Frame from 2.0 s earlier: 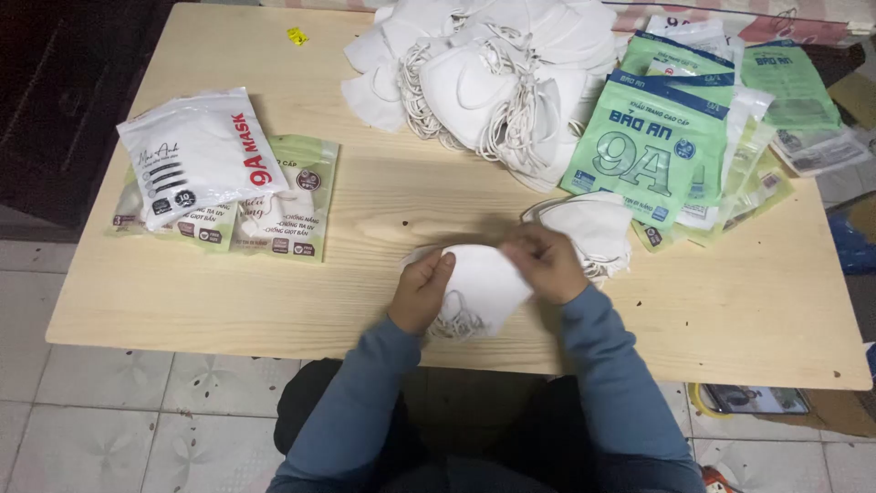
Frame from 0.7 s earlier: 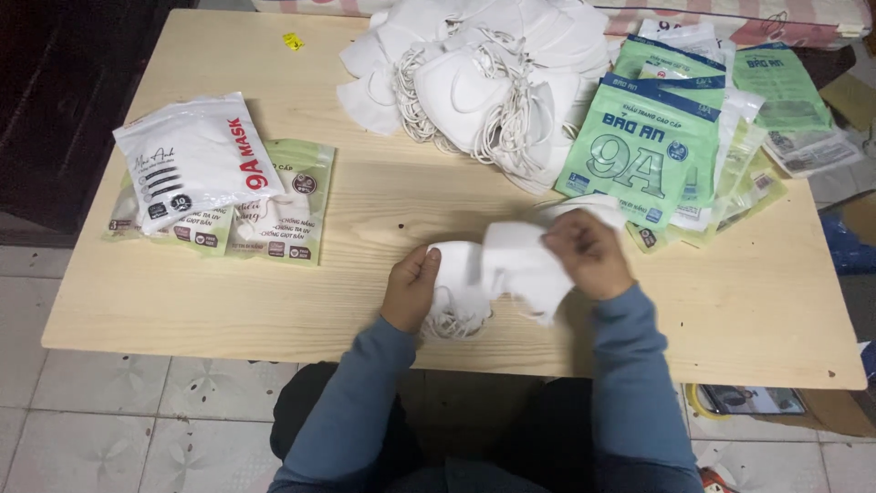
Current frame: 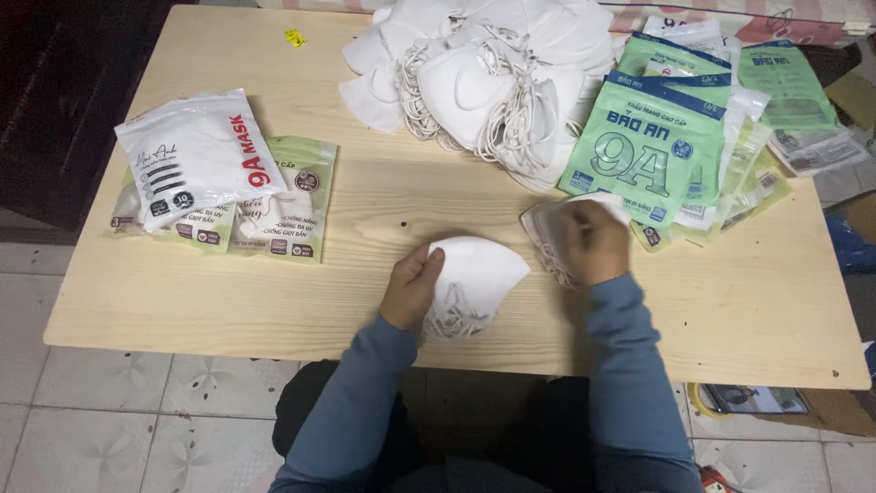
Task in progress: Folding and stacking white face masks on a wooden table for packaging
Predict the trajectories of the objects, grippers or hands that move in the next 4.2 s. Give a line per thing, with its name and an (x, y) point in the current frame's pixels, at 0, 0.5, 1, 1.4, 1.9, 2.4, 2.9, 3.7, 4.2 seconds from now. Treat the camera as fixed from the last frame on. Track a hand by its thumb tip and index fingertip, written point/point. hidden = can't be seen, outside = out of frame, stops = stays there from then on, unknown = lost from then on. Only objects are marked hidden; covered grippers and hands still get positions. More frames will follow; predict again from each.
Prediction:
white face mask: hidden (565, 230) (568, 237) (513, 272) (482, 282) hidden hidden hidden hidden
white face mask: hidden hidden hidden hidden hidden (565, 228) (565, 231) (504, 274) (482, 280)
left hand: (438, 250)/(453, 245) (434, 247)/(448, 240) (434, 246)/(447, 241) (429, 251)/(442, 247) (451, 257)/(462, 251) (442, 248)/(453, 240) (442, 249)/(454, 242) (441, 247)/(454, 244) (456, 257)/(464, 252)
right hand: (560, 214)/(561, 204) (566, 232)/(584, 197) (591, 213)/(597, 210) (530, 241)/(534, 233) (493, 252)/(497, 248) (566, 228)/(588, 190) (566, 229)/(587, 198) (517, 247)/(523, 235) (491, 249)/(499, 245)

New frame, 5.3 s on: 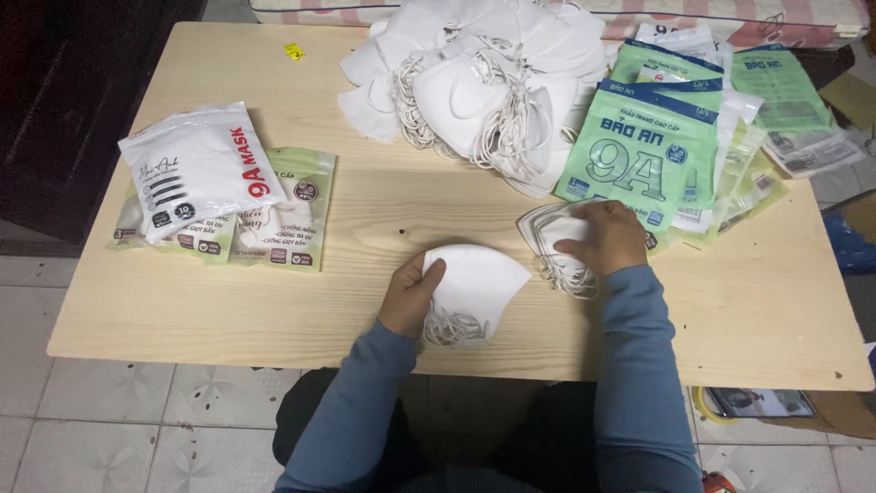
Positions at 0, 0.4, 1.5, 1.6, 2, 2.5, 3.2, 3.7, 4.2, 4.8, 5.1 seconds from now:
white face mask: (563, 238) (564, 237) (491, 306) (489, 304) hidden hidden hidden hidden hidden hidden hidden
left hand: (443, 259)/(452, 251) (442, 258)/(452, 252) (451, 263)/(470, 267) (461, 267)/(473, 268) (441, 259)/(454, 251) (441, 265)/(431, 226) (449, 263)/(454, 244) (450, 262)/(454, 250) (448, 257)/(454, 248) (447, 256)/(452, 247) (444, 253)/(450, 243)
right hand: (554, 245)/(576, 211) (556, 241)/(580, 220) (469, 283)/(476, 275) (468, 282)/(473, 274) (550, 232)/(555, 219) (572, 237)/(579, 212) (583, 230)/(579, 211) (579, 224)/(581, 219) (581, 224)/(584, 206) (573, 227)/(585, 216) (582, 214)/(582, 207)

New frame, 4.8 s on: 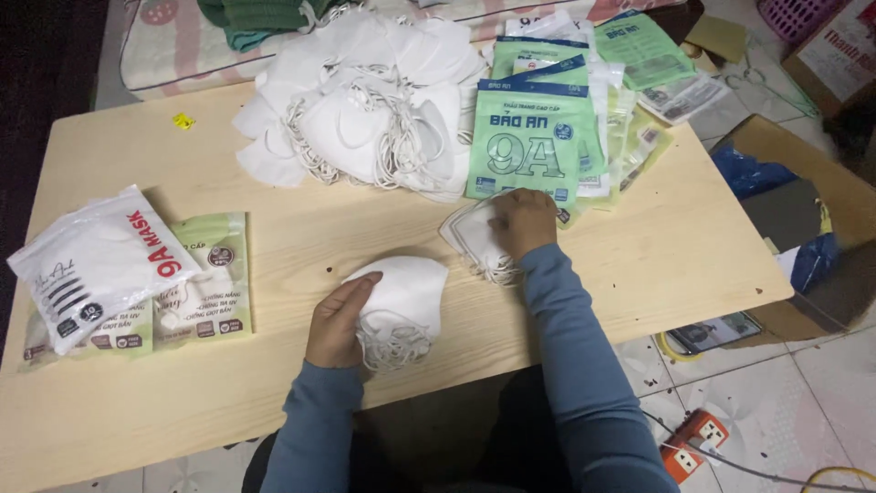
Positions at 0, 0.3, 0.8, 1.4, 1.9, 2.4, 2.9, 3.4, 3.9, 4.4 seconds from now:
white face mask: (482, 233) (483, 235) (438, 275) hidden hidden hidden hidden hidden hidden hidden
white face mask: hidden hidden hidden hidden (486, 228) (450, 265) (416, 295) hidden hidden hidden
left hand: (368, 285)/(372, 274) (365, 283)/(369, 271) (363, 277)/(368, 268) (385, 289)/(392, 287) (374, 285)/(377, 270) (355, 276)/(370, 268) (369, 281)/(387, 276) (356, 274)/(371, 266) (367, 279)/(373, 278) (365, 284)/(376, 275)
right hand: (492, 221)/(501, 208) (493, 208)/(493, 201) (445, 242)/(445, 233) (485, 219)/(488, 203) (491, 228)/(504, 207) (459, 236)/(467, 223) (414, 270)/(421, 261) (490, 224)/(499, 197) (487, 232)/(504, 194) (482, 234)/(503, 201)

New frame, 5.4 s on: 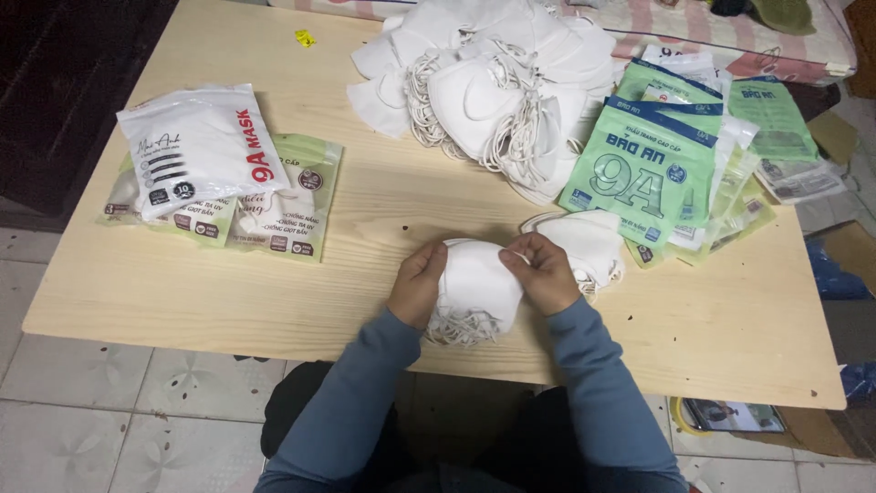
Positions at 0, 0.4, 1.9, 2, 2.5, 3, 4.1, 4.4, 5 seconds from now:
white face mask: hidden hidden hidden hidden (564, 243) (563, 243) (541, 245) (493, 282) hidden
left hand: (438, 241)/(459, 242) (452, 251)/(465, 246) (432, 231)/(444, 225) (442, 236)/(455, 232) (450, 250)/(462, 250) (452, 248)/(465, 246) (448, 248)/(461, 245) (447, 245)/(465, 247) (456, 251)/(467, 244)
right hand: (504, 251)/(511, 246) (481, 263)/(492, 242) (577, 230)/(584, 216) (569, 239)/(582, 217) (568, 240)/(585, 213) (584, 226)/(581, 219) (571, 224)/(577, 224) (510, 256)/(516, 254) (566, 222)/(574, 216)

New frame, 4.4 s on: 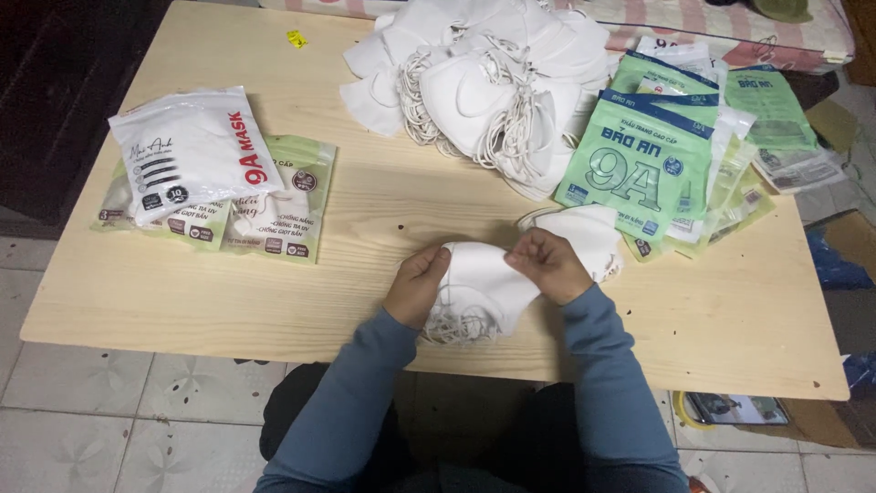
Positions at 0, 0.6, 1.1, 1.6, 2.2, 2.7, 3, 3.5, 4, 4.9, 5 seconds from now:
stack of white face masks: (467, 293) (481, 288) (478, 290) (477, 289) (471, 290) (416, 237) (394, 225) (402, 226) (429, 239) (464, 267) (466, 268)
second stack of white face masks: hidden hidden hidden hidden hidden (473, 297) (463, 295) (483, 283) (555, 225) (566, 218) (566, 218)
white face mask: hidden hidden (558, 237) (558, 239) (499, 281) hidden hidden hidden hidden hidden hidden
left hand: (443, 247)/(462, 249) (452, 253)/(463, 246) (455, 253)/(463, 244) (455, 250)/(462, 243) (450, 244)/(463, 237) (384, 221)/(392, 208) (357, 210)/(366, 191) (364, 213)/(371, 197) (395, 223)/(398, 210) (442, 237)/(446, 222) (445, 238)/(455, 226)
right hand: (507, 257)/(513, 254) (563, 222)/(571, 215) (558, 239)/(582, 205) (573, 224)/(579, 216) (509, 262)/(513, 245) (516, 238)/(515, 231) (463, 293)/(474, 246) (472, 284)/(483, 234) (552, 221)/(586, 174) (499, 261)/(512, 247) (489, 267)/(501, 254)

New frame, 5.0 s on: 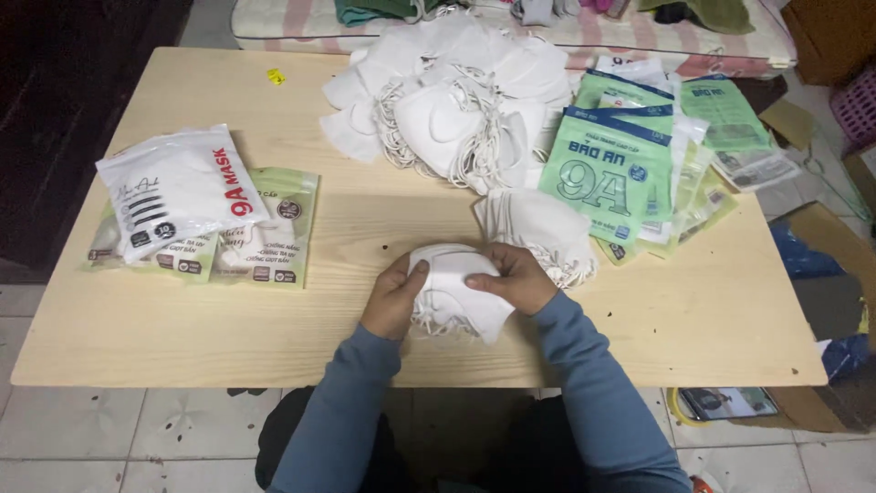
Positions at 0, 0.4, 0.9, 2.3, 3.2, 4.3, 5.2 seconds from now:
left hand: (423, 258)/(433, 246) (440, 268)/(445, 248) (434, 266)/(437, 248) (430, 264)/(433, 248) (416, 255)/(425, 242) (405, 261)/(397, 231) (423, 268)/(431, 258)
right hand: (468, 282)/(479, 269) (455, 281)/(468, 271) (525, 234)/(561, 198) (522, 240)/(559, 202) (466, 275)/(462, 264) (497, 259)/(482, 239) (547, 231)/(551, 225)

